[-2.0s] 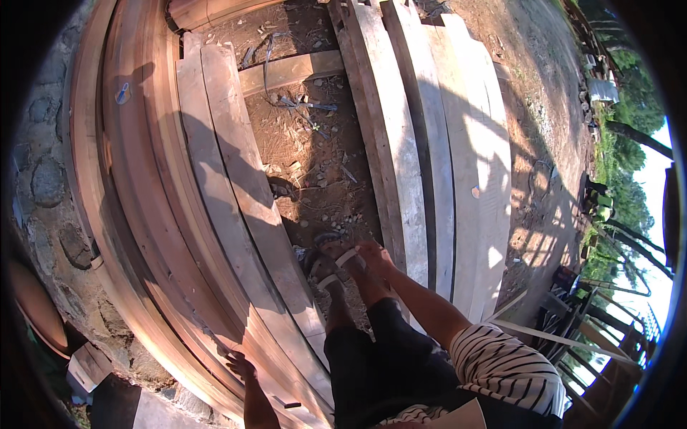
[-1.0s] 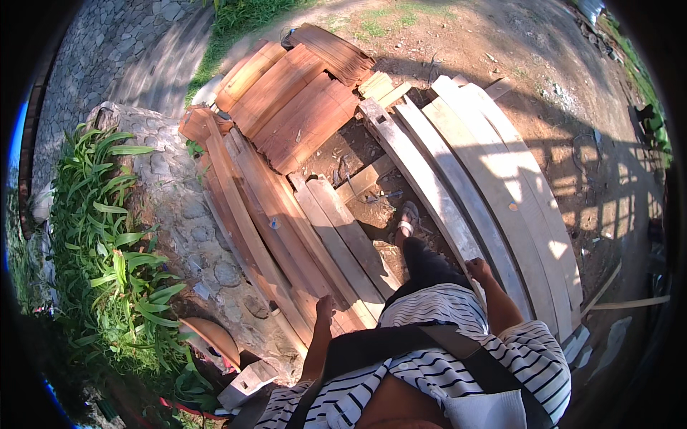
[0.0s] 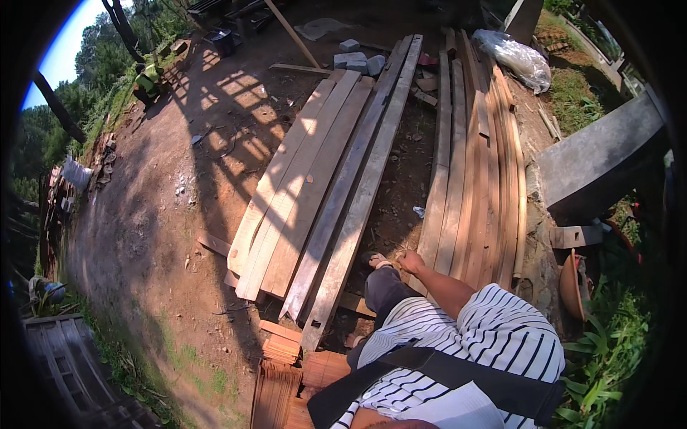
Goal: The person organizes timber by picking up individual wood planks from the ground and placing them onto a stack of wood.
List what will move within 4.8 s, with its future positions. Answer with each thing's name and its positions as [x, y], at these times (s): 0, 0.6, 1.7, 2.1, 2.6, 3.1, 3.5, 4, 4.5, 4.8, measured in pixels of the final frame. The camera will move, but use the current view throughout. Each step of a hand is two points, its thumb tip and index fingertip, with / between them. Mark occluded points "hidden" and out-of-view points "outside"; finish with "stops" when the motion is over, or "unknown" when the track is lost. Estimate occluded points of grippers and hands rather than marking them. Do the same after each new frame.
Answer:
weathered grey beam with square mortise hole: [370, 177] [370, 177] [346, 242] [371, 228] [422, 249] [427, 260] [432, 265] [407, 133] stops
left hand: [305, 378]/[310, 378] [317, 355]/[314, 357] [312, 345]/[309, 344] [334, 368]/[330, 368] [396, 383]/[388, 382] [405, 367]/[402, 371] [420, 355]/[417, 359] [412, 346]/[408, 351] [421, 322]/[414, 324] [363, 271]/[357, 273]
right hand: [388, 260]/[394, 260] [374, 353]/[375, 352] [317, 337]/[319, 338] [345, 362]/[345, 363] [409, 370]/[409, 369] [414, 359]/[421, 358] [424, 348]/[433, 347] [423, 343]/[431, 338] [415, 364]/[418, 363] [417, 369]/[418, 370]

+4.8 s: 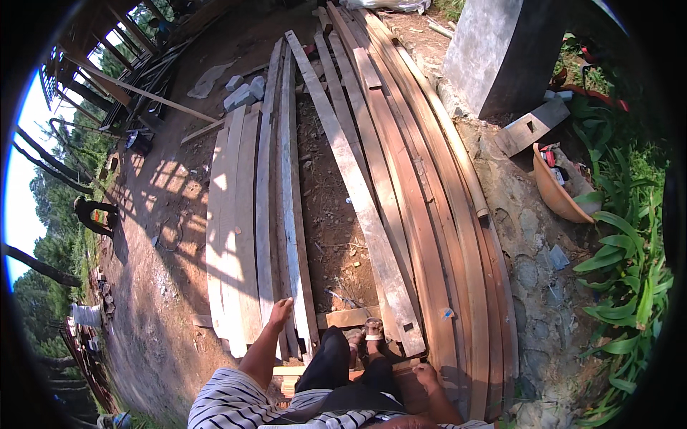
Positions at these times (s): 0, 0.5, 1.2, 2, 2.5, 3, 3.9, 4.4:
weathered grey beam with square mortise hole: [352, 177] [352, 177] [352, 177] [352, 177] [352, 177] [352, 177] [301, 93] [356, 94]
left hand: [291, 299]/[293, 301] [276, 355]/[282, 361] [216, 193]/[221, 199] [254, 129]/[259, 142] [280, 74]/[287, 82] [293, 84]/[299, 94] [303, 65]/[311, 69] [344, 61]/[342, 66]
right hand: [413, 366]/[416, 365] [416, 301]/[416, 303] [360, 217]/[362, 218] [348, 81]/[352, 85] [332, 85]/[333, 90] [304, 76]/[312, 78] [317, 71]/[325, 84] [327, 71]/[336, 74]

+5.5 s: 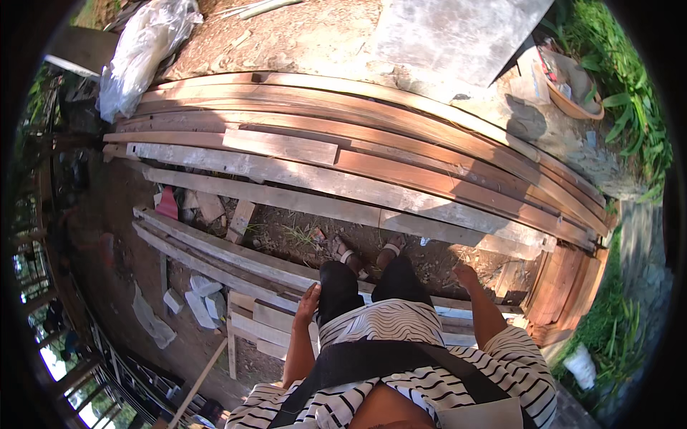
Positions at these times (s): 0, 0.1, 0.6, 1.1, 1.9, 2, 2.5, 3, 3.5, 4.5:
pale pinkish-grey beam with jagged end: [236, 282] [236, 282] [236, 282] [236, 282] [236, 282] [236, 282] [236, 282] [236, 282] [236, 282] [440, 323]
left hand: [310, 288]/[311, 287] [322, 286]/[326, 283] [360, 346]/[364, 345] [492, 315]/[495, 305] [525, 311]/[523, 304] [529, 306]/[527, 299] [552, 313]/[549, 300] [554, 315]/[549, 309] [519, 330]/[515, 333] [510, 319]/[510, 318]
right hand: [442, 264]/[445, 270] [448, 267]/[452, 270] [396, 265]/[390, 256] [458, 253]/[460, 242] [502, 304]/[486, 297] [500, 308]/[487, 300] [497, 292]/[495, 287] [508, 295]/[506, 290] [550, 308]/[546, 304] [560, 302]/[556, 295]

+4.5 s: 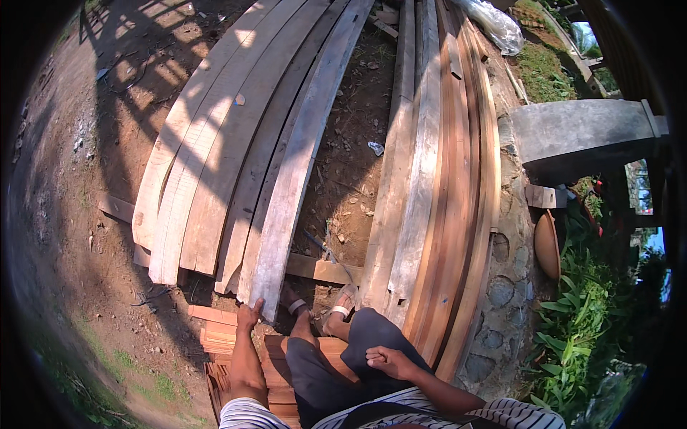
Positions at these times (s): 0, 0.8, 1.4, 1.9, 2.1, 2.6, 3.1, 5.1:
pale pinkish-grey beam with jagged end: [302, 139] [431, 147] [424, 140] [410, 126] [413, 137] [423, 152] [409, 170] [399, 186]
left hand: [265, 299]/[256, 309] [404, 334]/[397, 357] [379, 337]/[372, 349] [366, 334]/[360, 349] [363, 334]/[360, 352] [373, 324]/[379, 344] [369, 331]/[381, 354] [378, 314]/[369, 325]
right hand: [371, 363]/[371, 353] [423, 337]/[401, 336] [406, 342]/[385, 340] [390, 340]/[369, 339] [391, 341]/[370, 337] [425, 332]/[401, 333] [426, 322]/[419, 324] [392, 329]/[373, 327]

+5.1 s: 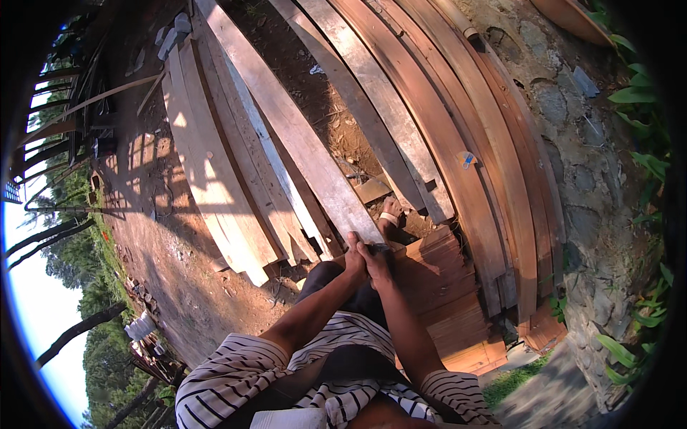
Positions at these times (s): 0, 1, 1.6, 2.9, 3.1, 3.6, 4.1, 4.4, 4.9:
pale pinkish-grey beam with jagged end: [288, 120] [362, 106] [352, 93] [330, 70] stops
white-painted beam with notched end: [269, 150] [269, 150] [269, 150] [291, 148] [283, 143] [276, 147] [258, 140] [261, 141] [273, 119]
left hand: [352, 232]/[372, 240] [407, 201]/[403, 194] [385, 207]/[383, 211] [335, 264]/[340, 259] [332, 266]/[337, 261] [329, 274]/[335, 269] [321, 290]/[329, 286] [322, 287]/[335, 284] [342, 275]/[363, 274]
right hand: [366, 244]/[363, 244] [413, 210]/[408, 211] [403, 214]/[420, 210] [358, 274]/[365, 265] [345, 264]/[355, 256] [312, 260]/[328, 251] [310, 274]/[322, 267] [319, 273]/[330, 266] [337, 263]/[352, 252]

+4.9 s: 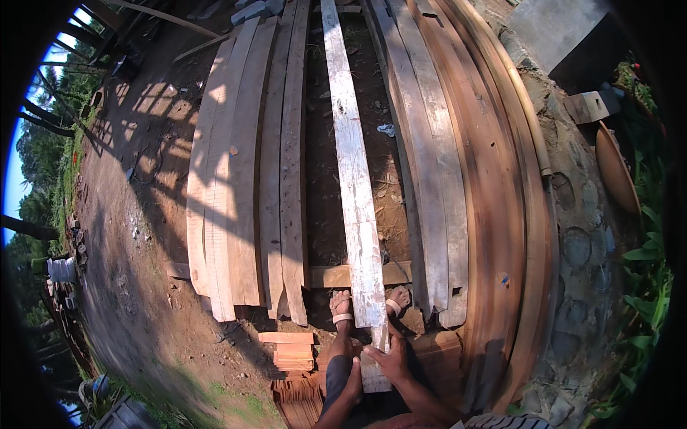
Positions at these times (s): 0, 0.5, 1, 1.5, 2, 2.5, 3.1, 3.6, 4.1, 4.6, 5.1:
white-painted beam with notched end: [353, 161] [421, 194] [449, 180] [455, 161] [451, 152] stops
light brown beam with tapered broken end: [292, 161] [292, 161] [292, 161] [292, 161] [292, 161] [292, 161] [299, 190] [299, 178] [300, 167] [306, 165] [347, 161]
left hand: [356, 360]/[374, 361] [413, 330]/[422, 337] [362, 322]/[360, 326] [375, 316]/[372, 317] [351, 332]/[348, 334] [312, 325]/[305, 332] [296, 317]/[303, 311] [299, 322]/[309, 317] [303, 330]/[312, 324] [308, 338]/[319, 328] [351, 324]/[363, 314]
right hand: [367, 349]/[382, 340] [437, 322]/[451, 313] [452, 312]/[463, 306] [454, 302]/[472, 284] [459, 289]/[472, 272] [392, 351]/[396, 332] [375, 366]/[384, 357] [375, 362]/[383, 350] [350, 346]/[363, 334] [306, 325]/[333, 299] [353, 321]/[367, 314]

